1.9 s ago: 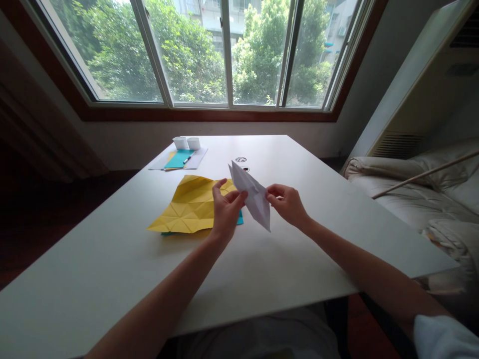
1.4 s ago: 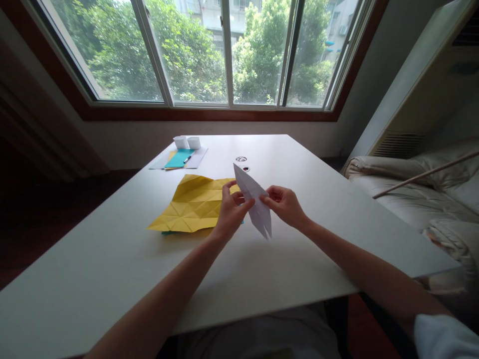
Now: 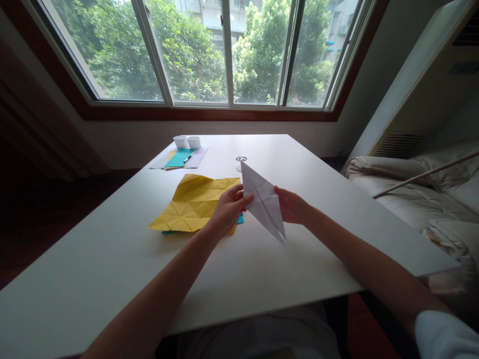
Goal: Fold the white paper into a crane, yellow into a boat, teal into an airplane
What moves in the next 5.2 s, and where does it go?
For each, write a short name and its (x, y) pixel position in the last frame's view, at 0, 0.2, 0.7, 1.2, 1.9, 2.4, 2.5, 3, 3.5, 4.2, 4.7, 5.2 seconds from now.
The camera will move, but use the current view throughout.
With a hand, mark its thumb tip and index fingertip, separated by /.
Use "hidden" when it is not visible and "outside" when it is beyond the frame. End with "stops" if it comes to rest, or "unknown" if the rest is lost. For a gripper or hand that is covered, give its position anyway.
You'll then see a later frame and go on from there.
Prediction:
white origami paper: (263, 200) (260, 203) (251, 199) (253, 191) (264, 195) (253, 191) (249, 185) (260, 187) (254, 190) (253, 185) (261, 190) (247, 185)
left hand: (257, 195)/(254, 187) (256, 194)/(250, 186) (247, 193)/(240, 188) (249, 194)/(241, 184) (266, 232)/(261, 188) (244, 195)/(247, 195) (240, 191)/(241, 197) (250, 193)/(247, 199) (250, 192)/(244, 194) (237, 187)/(235, 188) (254, 196)/(252, 194) (242, 189)/(236, 196)
right hand: (271, 185)/(254, 197) (272, 184)/(257, 192) (261, 192)/(260, 195) (262, 191)/(262, 191) (269, 186)/(266, 189) (268, 185)/(267, 192) (268, 184)/(268, 190) (267, 188)/(265, 189) (260, 197)/(260, 194) (267, 190)/(268, 182) (274, 177)/(277, 174) (274, 179)/(279, 176)

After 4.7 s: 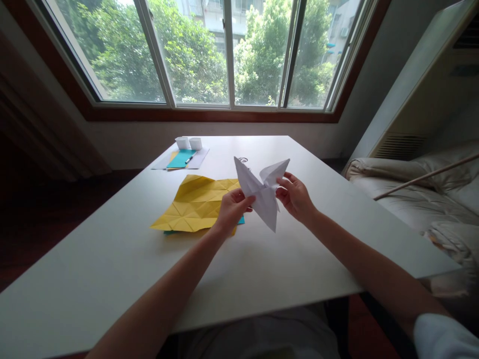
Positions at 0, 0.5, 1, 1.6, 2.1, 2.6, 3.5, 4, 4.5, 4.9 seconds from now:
white origami paper: (263, 191) (250, 186) (257, 182) (254, 185) (254, 199) (261, 202) (262, 209) (264, 220) (268, 208) (270, 213)
left hand: (257, 197)/(255, 195) (245, 190)/(239, 197) (252, 194)/(249, 200) (236, 184)/(233, 189) (240, 195)/(244, 192) (245, 192)/(240, 201) (241, 203)/(249, 199) (254, 207)/(269, 196) (256, 199)/(259, 198) (257, 202)/(264, 199)
right hand: (277, 179)/(280, 176) (276, 181)/(281, 178) (265, 197)/(266, 186) (268, 200)/(270, 182) (260, 204)/(263, 190) (277, 184)/(276, 185) (279, 189)/(271, 180) (278, 205)/(271, 205) (280, 190)/(276, 185) (278, 182)/(274, 192)

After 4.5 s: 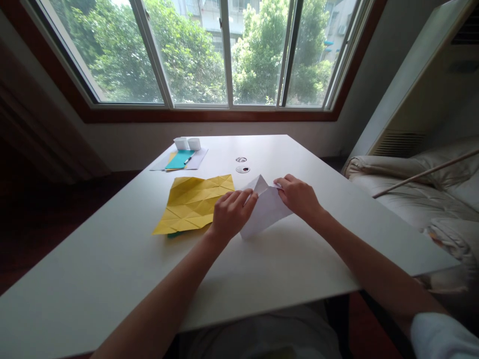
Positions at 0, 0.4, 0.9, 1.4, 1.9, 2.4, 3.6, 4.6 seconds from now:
white origami paper: (266, 207) (268, 213) (267, 195) (266, 200) (263, 198) (259, 201) (267, 215) (249, 193)
left hand: (254, 199)/(257, 198) (255, 202)/(261, 199) (251, 199)/(252, 202) (258, 200)/(264, 195) (254, 197)/(254, 181) (252, 196)/(250, 181) (244, 193)/(244, 195) (226, 187)/(223, 177)
right hand: (278, 190)/(274, 185) (275, 182)/(272, 192) (278, 181)/(279, 179) (270, 187)/(269, 184) (271, 184)/(270, 183) (262, 207)/(257, 179) (278, 181)/(271, 181) (279, 182)/(276, 175)

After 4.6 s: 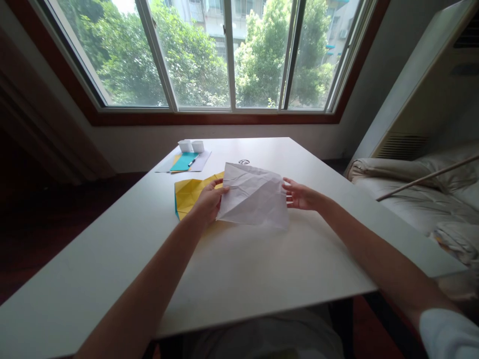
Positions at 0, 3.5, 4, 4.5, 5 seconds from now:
white origami paper: (253, 195) (142, 208) stops

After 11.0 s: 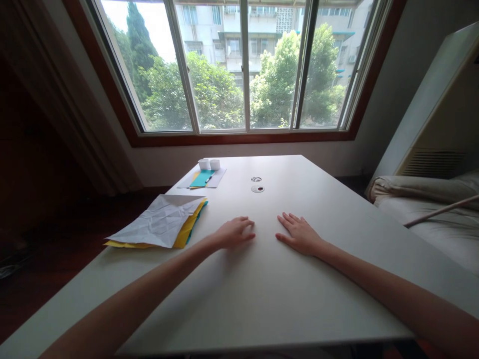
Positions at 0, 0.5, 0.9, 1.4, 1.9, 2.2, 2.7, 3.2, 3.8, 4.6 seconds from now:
white origami paper: (160, 221) (158, 214) (202, 179) (264, 228) (271, 232) (269, 234) (272, 234) (272, 249) (271, 244) (269, 238)
left hand: (256, 234)/(253, 222) (188, 223)/(185, 224) (210, 202)/(206, 204) (270, 238)/(263, 237) (278, 261)/(275, 229) (277, 262)/(273, 226) (277, 260)/(273, 228) (261, 235)/(260, 214) (254, 225)/(248, 207) (244, 230)/(241, 214)

